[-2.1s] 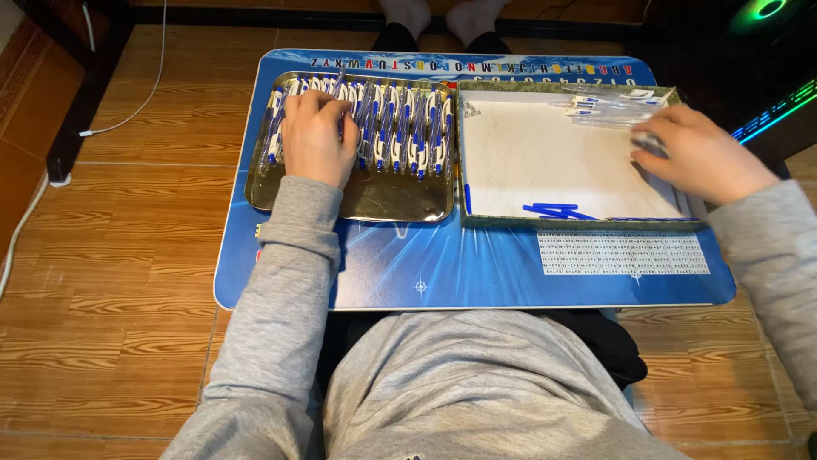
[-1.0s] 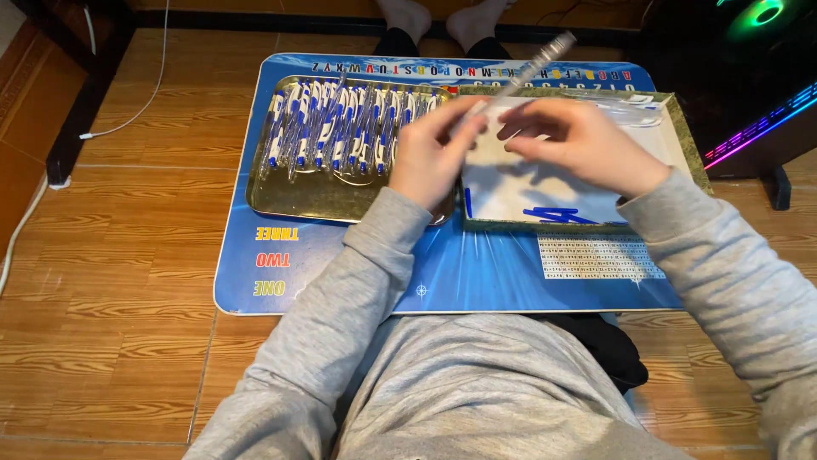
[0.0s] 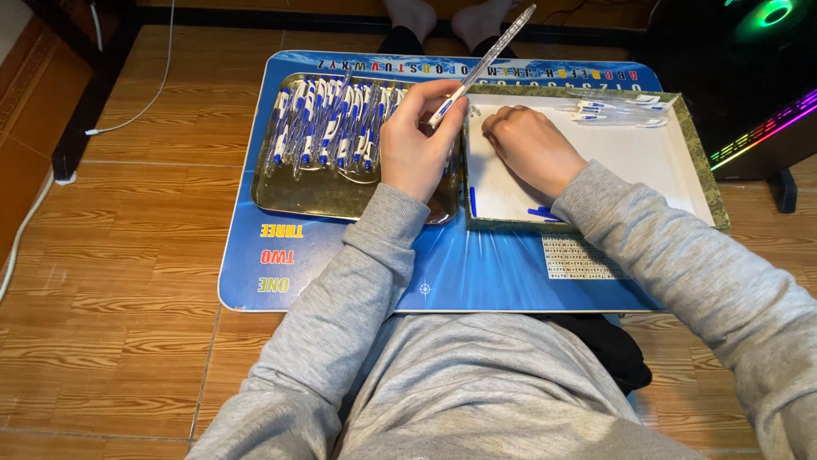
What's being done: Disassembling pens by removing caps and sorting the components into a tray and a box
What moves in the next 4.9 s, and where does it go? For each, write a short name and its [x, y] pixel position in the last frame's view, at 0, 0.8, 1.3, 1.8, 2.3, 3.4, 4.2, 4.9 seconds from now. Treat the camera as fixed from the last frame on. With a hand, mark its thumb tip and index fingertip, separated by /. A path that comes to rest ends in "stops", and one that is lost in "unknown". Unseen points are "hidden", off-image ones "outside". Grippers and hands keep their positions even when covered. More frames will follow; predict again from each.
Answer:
clear pen barrel with white clip: [481, 66] [473, 113] [473, 101] [464, 99] [465, 97] [468, 147] [476, 136] [452, 121]
thin blue ink refill: hidden hidden hidden hidden [645, 222] [516, 145] hidden hidden
left hand: [464, 108]/[458, 87] [482, 126]/[478, 101] [480, 119]/[473, 98] [473, 115]/[467, 94] [472, 114]/[467, 93] [500, 143]/[501, 137] [502, 139]/[504, 128] [475, 112]/[478, 109]
right hand: [495, 140]/[490, 138] [504, 88]/[496, 76] [505, 79]/[499, 68] [624, 193]/[625, 188] [636, 226]/[637, 224] [537, 152]/[540, 148] [568, 33]/[549, 39] [507, 220]/[513, 214]

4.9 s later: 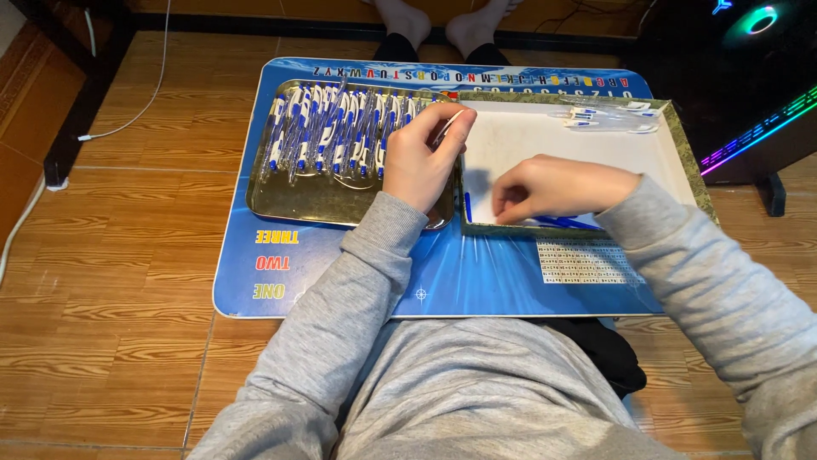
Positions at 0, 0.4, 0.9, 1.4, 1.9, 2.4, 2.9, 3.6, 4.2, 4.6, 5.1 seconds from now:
clear pen barrel with white clip: [446, 128] [446, 129] [449, 133] [451, 135] [461, 149] [462, 150] [460, 152] [455, 145] [451, 124] [448, 109] [342, 102]
short blue plastic tube: hidden [548, 217] [554, 221] [555, 222] [548, 137] [523, 126] [525, 128] [509, 122] hidden hidden hidden
left hand: [468, 119]/[472, 116] [468, 119]/[473, 117] [474, 128]/[471, 125] [475, 125]/[474, 124] [488, 143]/[488, 132] [492, 146]/[496, 137] [491, 150]/[493, 143] [488, 145]/[489, 136] [485, 144]/[485, 138] [465, 115]/[460, 94] [350, 122]/[356, 107]
right hand: [500, 225]/[506, 219] [546, 227]/[557, 216] [548, 219]/[549, 219] [546, 223]/[558, 219] [534, 152]/[529, 140] [509, 143]/[508, 127] [512, 144]/[510, 139] [526, 116]/[525, 110] [506, 141]/[499, 153] [571, 154]/[555, 142] [609, 179]/[598, 165]

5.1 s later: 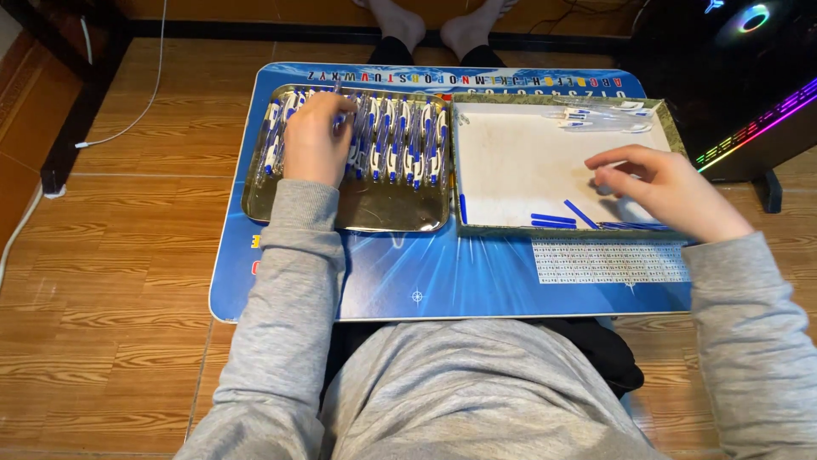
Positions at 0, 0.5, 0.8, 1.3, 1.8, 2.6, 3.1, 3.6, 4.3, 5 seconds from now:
clear pen barrel with white clip: hidden hidden hidden hidden hidden hidden [451, 75] [453, 87] [435, 126] [426, 137]
left hand: [345, 125]/[350, 110] [346, 134]/[346, 124] [354, 132]/[353, 123] [355, 126]/[357, 117] [360, 127]/[361, 120] [438, 133]/[441, 128] [436, 120]/[434, 113] [434, 130]/[432, 120] [418, 100]/[417, 102] [455, 130]/[454, 124]
right hand: [604, 178]/[592, 164] [642, 162]/[648, 138] [615, 171]/[619, 152] [622, 162]/[632, 128] [610, 147]/[614, 120] [531, 132]/[537, 113] [478, 131]/[466, 121] [492, 127]/[480, 120] [499, 139]/[503, 135] [482, 138]/[481, 127]

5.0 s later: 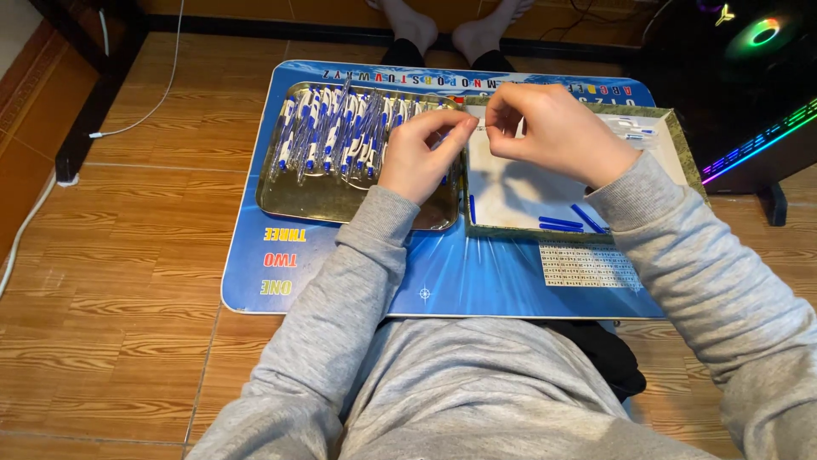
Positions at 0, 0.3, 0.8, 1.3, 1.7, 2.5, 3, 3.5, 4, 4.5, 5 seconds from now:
clear pen barrel with white clip: [440, 135] [442, 142] [439, 136] [439, 136] [447, 152] [457, 156] [448, 147] [440, 140] [440, 141] [452, 152] [451, 150]
thin blue ink refill: hidden hidden hidden [636, 232] [594, 158] [502, 148] [483, 137] hidden hidden hidden hidden
short blue plastic tube: [560, 221] [560, 221] [560, 221] [560, 221] [560, 221] [560, 221] [560, 221] [560, 221] [556, 227] [526, 143] [522, 113]
left hand: [470, 129]/[469, 123] [475, 136]/[475, 132] [470, 134]/[472, 126] [470, 132]/[472, 126] [476, 144]/[477, 141] [482, 157]/[485, 149] [478, 145]/[476, 139] [470, 131]/[473, 125] [470, 132]/[473, 125] [482, 151]/[483, 146] [484, 148]/[488, 143]
right hand: [496, 138]/[495, 127] [491, 137]/[489, 128] [633, 230]/[633, 217] [642, 240]/[642, 238] [604, 168]/[603, 168] [532, 151]/[522, 150] [545, 160]/[523, 123] [519, 231]/[525, 218] [544, 231]/[551, 227] [522, 150]/[509, 149] [526, 109]/[531, 97]

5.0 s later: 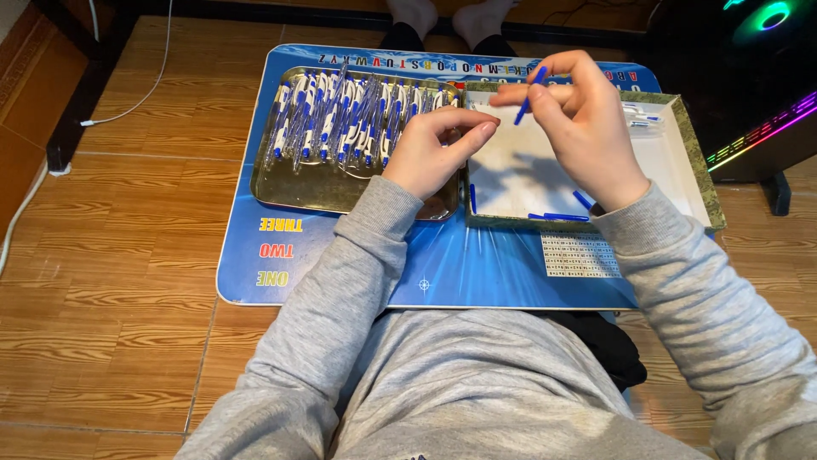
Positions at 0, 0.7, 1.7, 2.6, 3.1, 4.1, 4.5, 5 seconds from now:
clear pen barrel with white clip: [454, 134] hidden [369, 86] hidden hidden hidden hidden hidden
clear pen barrel with white clip: hidden hidden hidden [604, 139] [607, 142] [480, 102] [429, 76] [450, 81]
short blue plastic tube: [530, 95] [507, 104] hidden hidden hidden hidden hidden hidden
left hand: [488, 132]/[492, 127] [483, 127]/[488, 120] [375, 94]/[367, 76] [425, 127]/[424, 108] [451, 138]/[454, 122] [492, 121]/[498, 109] [437, 79]/[438, 72] [459, 92]/[453, 88]
right hand: [534, 90]/[540, 77] [518, 105]/[511, 83] [542, 141]/[530, 136] [608, 140]/[612, 120] [603, 154]/[609, 141] [506, 126]/[494, 107] [474, 147]/[464, 112] [477, 153]/[469, 123]

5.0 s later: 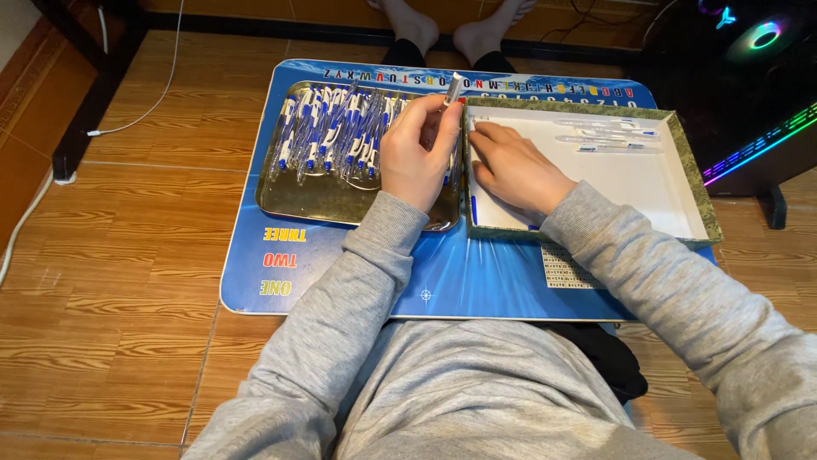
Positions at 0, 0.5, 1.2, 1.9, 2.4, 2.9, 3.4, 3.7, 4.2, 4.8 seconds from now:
clear pen barrel with white clip: [451, 97] [454, 101] [454, 151] stops
left hand: [459, 108]/[454, 104] [460, 112]/[457, 109] [476, 144]/[480, 134] [485, 143]/[486, 134] [477, 138]/[473, 134] stops
right hand: [476, 166]/[469, 136] [478, 161]/[478, 149] [501, 164]/[506, 153] [498, 133]/[490, 102] [606, 136]/[609, 132] [619, 138]/[619, 128] [623, 159]/[621, 149] [628, 141]/[636, 131] [634, 143]/[635, 122] [637, 164]/[645, 155]

